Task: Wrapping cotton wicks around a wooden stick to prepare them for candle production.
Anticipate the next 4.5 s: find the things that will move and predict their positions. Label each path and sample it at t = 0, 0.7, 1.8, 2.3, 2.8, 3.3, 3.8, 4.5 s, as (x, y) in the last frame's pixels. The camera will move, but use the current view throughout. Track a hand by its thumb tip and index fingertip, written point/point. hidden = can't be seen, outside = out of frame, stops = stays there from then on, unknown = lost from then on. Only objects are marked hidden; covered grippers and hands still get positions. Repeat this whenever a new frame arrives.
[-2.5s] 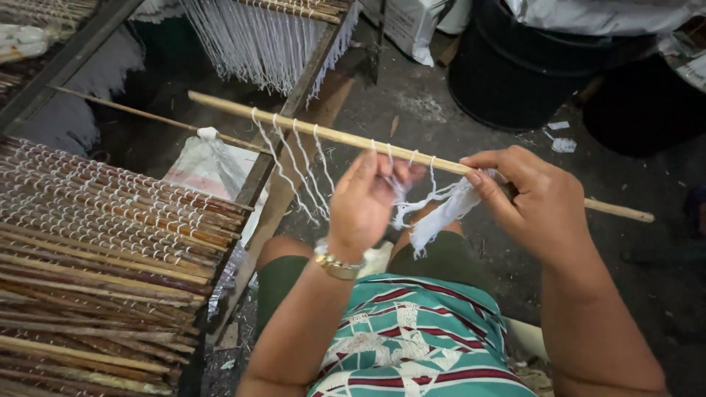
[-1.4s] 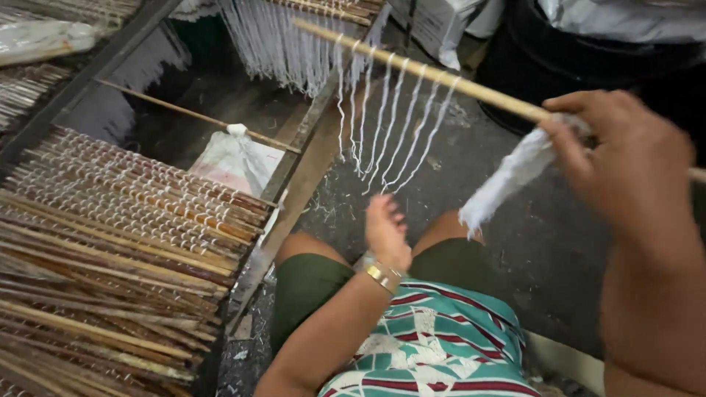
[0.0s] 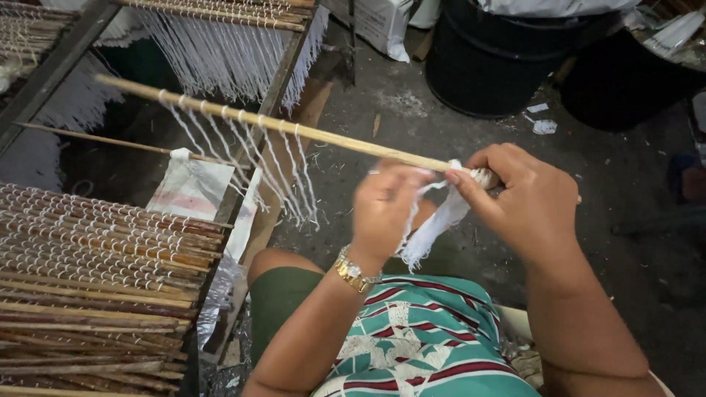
wooden stick with hanging wicks: (339, 141) (329, 140) (321, 136) (290, 128) (295, 132) (347, 125) (391, 55) (356, 108)
bundle of white cotton wicks: (443, 215) (440, 216) (444, 208) (441, 215) (424, 216) (459, 183) (487, 157) (473, 196)
left hand: (408, 174)/(422, 175) (425, 182)/(431, 179) (379, 170)/(391, 170) (374, 165)/(392, 177) (322, 157)/(330, 172) (311, 145)/(328, 166) (340, 198)/(350, 202) (428, 164)/(441, 157)
right hand: (455, 172)/(472, 174) (451, 172)/(470, 175) (482, 169)/(457, 158) (460, 169)/(452, 163) (450, 171)/(440, 162) (477, 148)/(479, 140) (525, 82)/(530, 77) (516, 151)/(507, 135)

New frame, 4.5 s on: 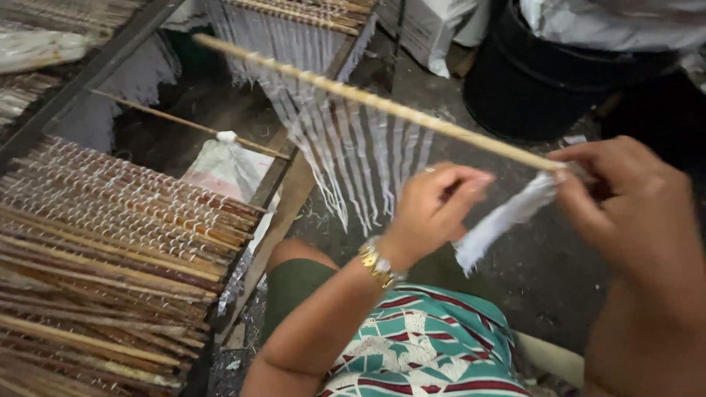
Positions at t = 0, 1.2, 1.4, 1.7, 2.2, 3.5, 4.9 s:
wooden stick with hanging wicks: (404, 112) (312, 107) (309, 110) (311, 99) (304, 115) (302, 112) (319, 102)
bundle of white cotton wicks: (510, 214) (498, 226) (487, 226) (498, 225) (487, 226) (492, 221) (474, 204)
left hand: (471, 175)/(483, 171) (491, 205)/(487, 202) (460, 187)/(460, 184) (485, 200)/(487, 188) (472, 194)/(478, 197) (413, 173)/(422, 170) (371, 141)/(381, 153)
right hand: (561, 174)/(554, 157) (516, 192)/(524, 190) (509, 194)/(521, 190) (510, 191)/(522, 186) (508, 192)/(523, 187) (521, 189)/(521, 192) (512, 180)/(519, 179)

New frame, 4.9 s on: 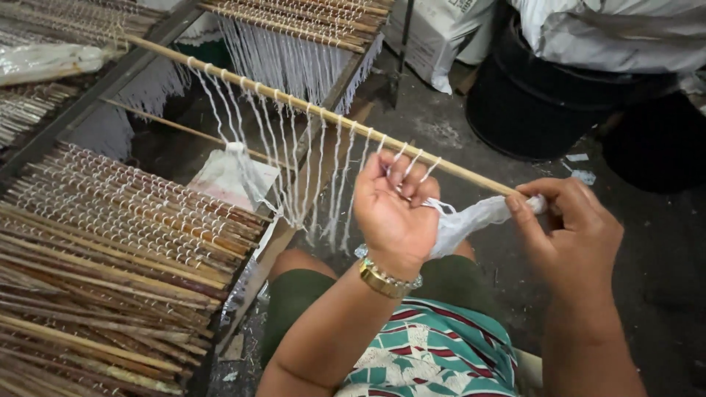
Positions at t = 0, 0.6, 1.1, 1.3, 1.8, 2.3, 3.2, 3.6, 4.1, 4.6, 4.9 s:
wooden stick with hanging wicks: (329, 116) (402, 67) (335, 104) (317, 104) (306, 111) (306, 108) (270, 81) (277, 85) (285, 75) (269, 86) (265, 91)
bundle of white cotton wicks: (477, 217) (523, 197) (482, 227) (487, 237) (484, 226) (491, 223) (592, 274) (461, 284) stops
left hand: (378, 155)/(387, 166) (387, 227)/(396, 229) (474, 180)/(483, 186) (496, 203)/(493, 199) (488, 199)/(484, 197) (481, 198)/(480, 195) (365, 122)/(382, 124) (414, 144)/(429, 142) (461, 186)/(468, 179) (467, 190)/(459, 187) (442, 160)/(449, 169)
right hand: (514, 195)/(521, 195) (587, 136)/(587, 131) (527, 190)/(528, 178) (521, 193)/(519, 182) (511, 196)/(515, 187) (505, 192)/(501, 179) (498, 255)/(492, 248) (486, 199)/(479, 190) (481, 164)/(479, 157) (486, 164)/(481, 156) (492, 169)/(486, 154)

